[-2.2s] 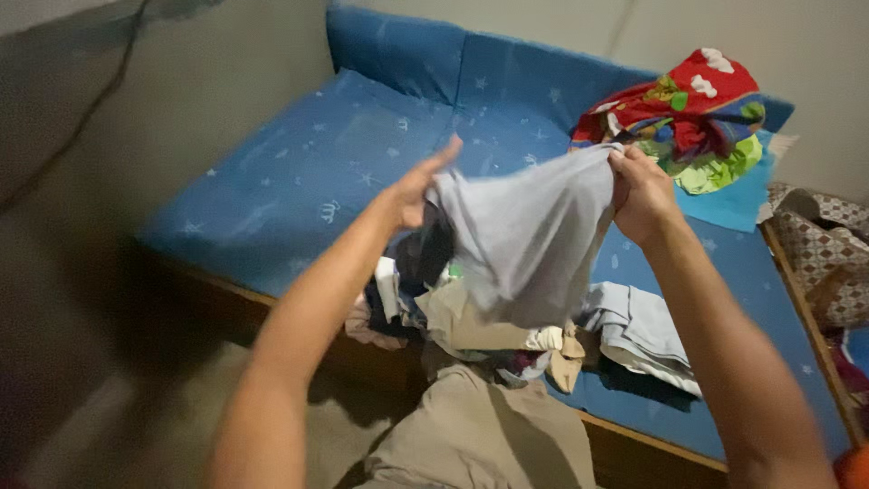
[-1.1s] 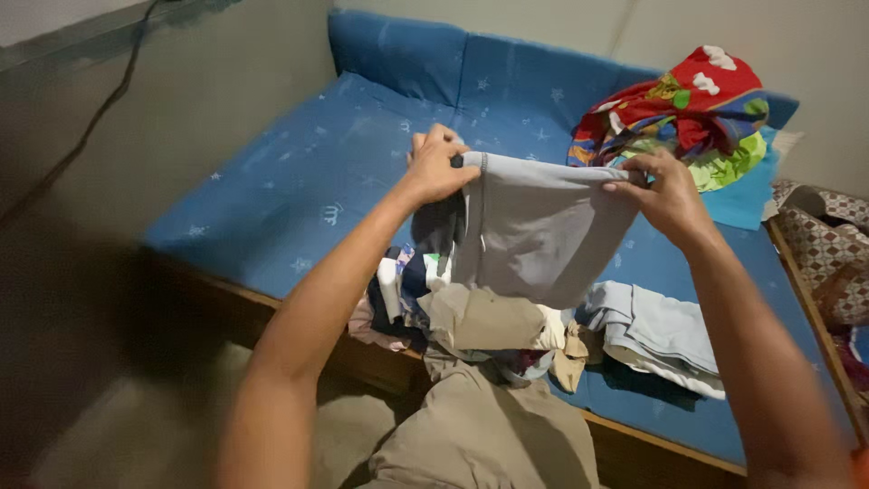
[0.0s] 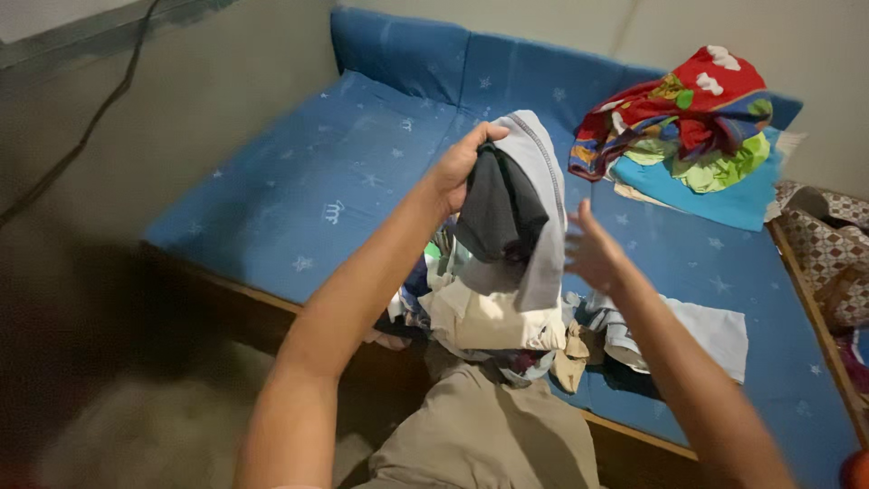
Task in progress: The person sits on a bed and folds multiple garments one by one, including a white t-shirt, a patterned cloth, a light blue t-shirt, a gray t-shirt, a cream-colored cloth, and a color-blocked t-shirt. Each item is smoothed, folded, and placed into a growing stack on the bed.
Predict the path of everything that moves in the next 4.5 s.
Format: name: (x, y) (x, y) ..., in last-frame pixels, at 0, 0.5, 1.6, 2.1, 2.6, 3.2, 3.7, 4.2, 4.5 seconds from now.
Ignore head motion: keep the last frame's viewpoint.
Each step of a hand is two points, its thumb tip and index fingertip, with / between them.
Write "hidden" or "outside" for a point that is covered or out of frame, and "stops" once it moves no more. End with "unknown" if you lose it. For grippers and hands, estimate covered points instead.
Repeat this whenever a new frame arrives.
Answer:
gray and black t-shirt: (516, 206) (532, 209) (611, 238) (674, 255) (667, 302) (667, 307) (678, 320) stops
cream shorts: (497, 319) (497, 319) (497, 319) (497, 319) (497, 319) (497, 319) (507, 307) (534, 271) (514, 294)
left hand: (500, 129)/(524, 145) (505, 170)/(529, 173) (498, 274)/(497, 258) (490, 322)/(489, 293) (486, 323)/(486, 293) (472, 294)/(467, 272) (491, 277)/(488, 271) (534, 214)/(531, 206) (511, 251)/(507, 244)
right hand: (590, 202)/(563, 213) (601, 197)/(543, 192) (646, 203)/(650, 185) (697, 245)/(727, 227) (685, 307)/(692, 308) (674, 314)/(700, 331) (591, 315)/(629, 310) (542, 313)/(528, 309) (520, 297)/(507, 283)

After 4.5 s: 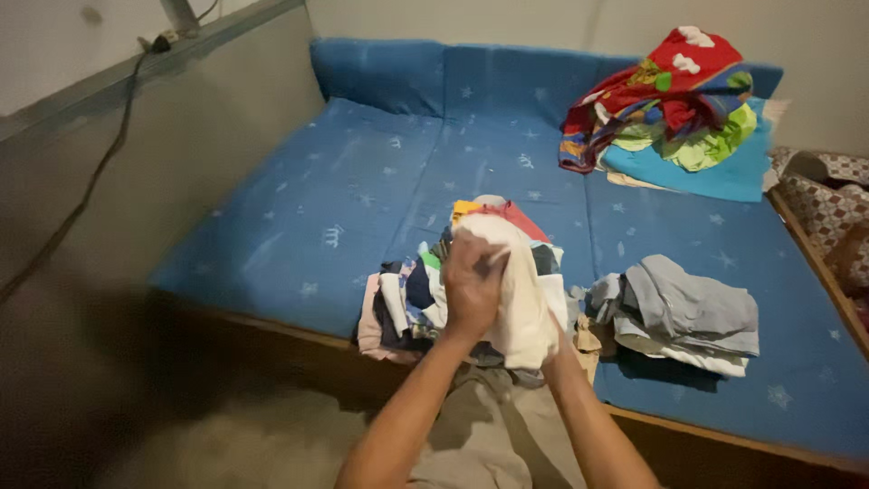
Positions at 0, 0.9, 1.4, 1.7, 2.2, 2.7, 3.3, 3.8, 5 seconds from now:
cream shorts: (519, 296) (534, 261) (544, 277) (503, 302) (504, 286) (509, 308) (499, 319) (501, 310) (514, 316)
left hand: (505, 254)/(500, 247) (513, 350)/(489, 296) (477, 343)/(472, 336) (463, 319)/(454, 299) (486, 267)/(473, 238) (499, 270)/(495, 280) (506, 281)/(509, 277) (447, 253)/(452, 250) (424, 259)/(417, 238)
right hand: (525, 298)/(510, 285) (545, 240)/(556, 213) (591, 230)/(600, 207) (533, 262)/(555, 226) (513, 290)/(528, 256) (534, 279)/(533, 267) (503, 288)/(525, 244) (570, 270)/(583, 246) (658, 238)/(676, 229)

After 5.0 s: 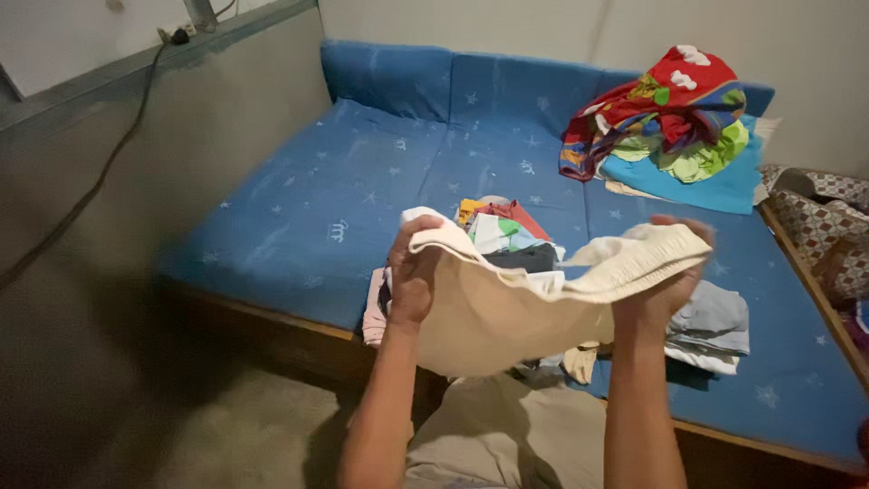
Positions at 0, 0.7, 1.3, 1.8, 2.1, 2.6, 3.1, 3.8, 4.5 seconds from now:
cream shorts: (523, 306) (520, 306) (516, 316) (496, 289) (485, 275) (508, 290) (494, 307) (471, 286) (508, 264)
left hand: (441, 246)/(435, 225) (523, 249)/(520, 224) (525, 254)/(525, 222) (496, 213)/(480, 204) (480, 202)/(467, 199) (466, 222)/(461, 201) (466, 238)/(491, 226) (444, 237)/(477, 231) (407, 209)/(441, 208)
right hand: (665, 230)/(682, 223) (537, 243)/(552, 227) (532, 245)/(531, 233) (546, 282)/(538, 218) (513, 266)/(519, 237) (536, 227)/(540, 207) (522, 213)/(523, 193) (545, 231)/(532, 235) (593, 203)/(592, 189)

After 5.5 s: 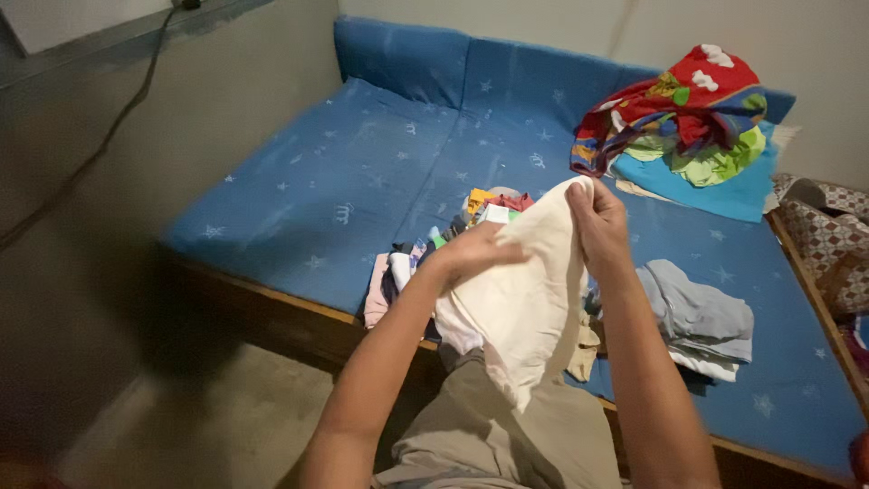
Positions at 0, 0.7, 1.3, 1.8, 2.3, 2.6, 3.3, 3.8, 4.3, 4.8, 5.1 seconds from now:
cream shorts: (524, 292) (526, 276) (546, 264) (557, 261) (567, 262) (649, 221) (719, 264) (708, 277) (725, 299) stops
left hand: (527, 259)/(519, 238) (530, 216)/(536, 217) (513, 236)/(521, 235) (511, 233)/(524, 236) (500, 252)/(508, 253) (498, 297)/(484, 273) (485, 299)/(469, 272) (478, 292)/(472, 277) (473, 288)/(464, 279) (477, 281)/(475, 284) (481, 258)/(479, 260)
right hand: (573, 187)/(566, 194) (555, 249)/(515, 240) (567, 257)/(543, 251) (569, 259)/(553, 249) (578, 261)/(568, 251) (646, 246)/(642, 234) (719, 293)/(710, 279) (706, 299)/(693, 292) (682, 314)/(710, 341) (548, 310)/(559, 307) (581, 284)/(588, 280)

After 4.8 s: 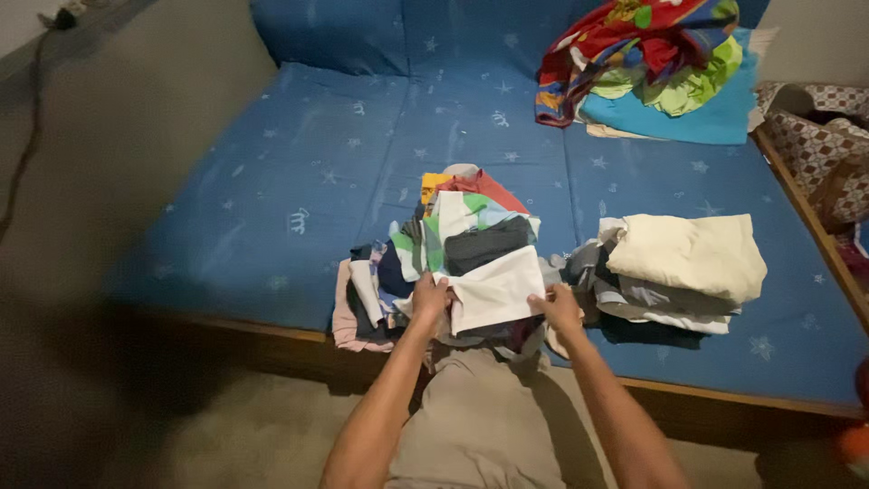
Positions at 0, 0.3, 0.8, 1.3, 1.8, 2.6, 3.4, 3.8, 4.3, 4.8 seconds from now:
white, navy and maroon t-shirt: (494, 291) (494, 294) (483, 269) (457, 278) (444, 262) (477, 246) (565, 265) (564, 277) (575, 252) (537, 262)
left hand: (447, 277)/(447, 280) (442, 257)/(441, 259) (438, 179)/(438, 171) (441, 127)/(440, 108) (352, 113)/(346, 85) (264, 127)/(261, 113) (464, 277)/(459, 260) (496, 376)/(512, 358) (455, 287)/(459, 279) (367, 246)/(384, 244)
right hand: (527, 295)/(539, 289) (555, 265)/(563, 259) (561, 213)/(555, 214) (466, 300)/(482, 267) (506, 287)/(496, 276) (630, 204)/(615, 189) (644, 123)/(612, 122) (658, 122)/(617, 115) (699, 125)/(652, 110) (678, 194)/(660, 140)

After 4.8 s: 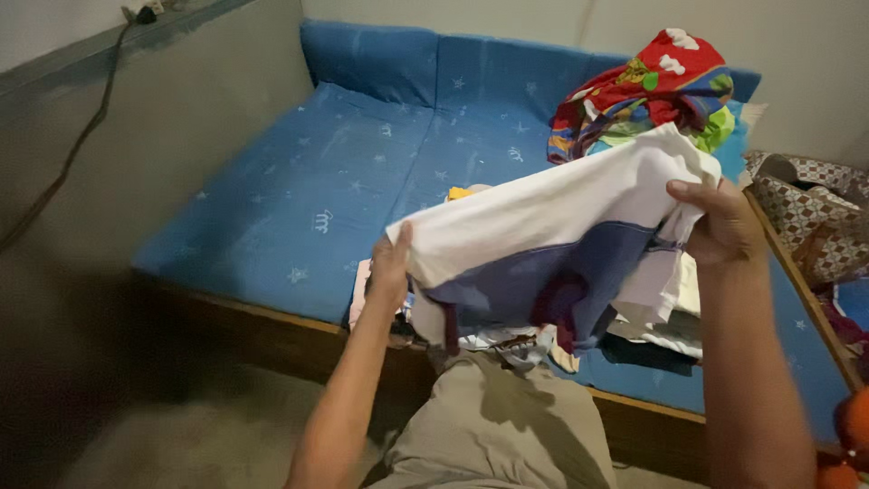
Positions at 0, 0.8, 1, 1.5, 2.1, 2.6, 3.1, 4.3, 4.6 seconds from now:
white, navy and maroon t-shirt: (557, 244) (504, 252) (499, 252) (494, 253) (513, 237) (533, 230) (535, 235) (518, 232) (513, 257)
left hand: (407, 223)/(418, 226) (359, 179)/(371, 187) (350, 175)/(363, 187) (353, 175)/(363, 179) (372, 173)/(373, 172) (373, 159)/(386, 156) (402, 157)/(413, 159) (414, 143)/(421, 136) (476, 159)/(482, 148)
right hand: (677, 189)/(665, 150) (658, 190)/(644, 189) (654, 195)/(641, 200) (657, 195)/(651, 189) (669, 204)/(678, 191) (715, 170)/(716, 172) (675, 182)/(685, 180) (669, 175)/(662, 163) (616, 160)/(620, 145)

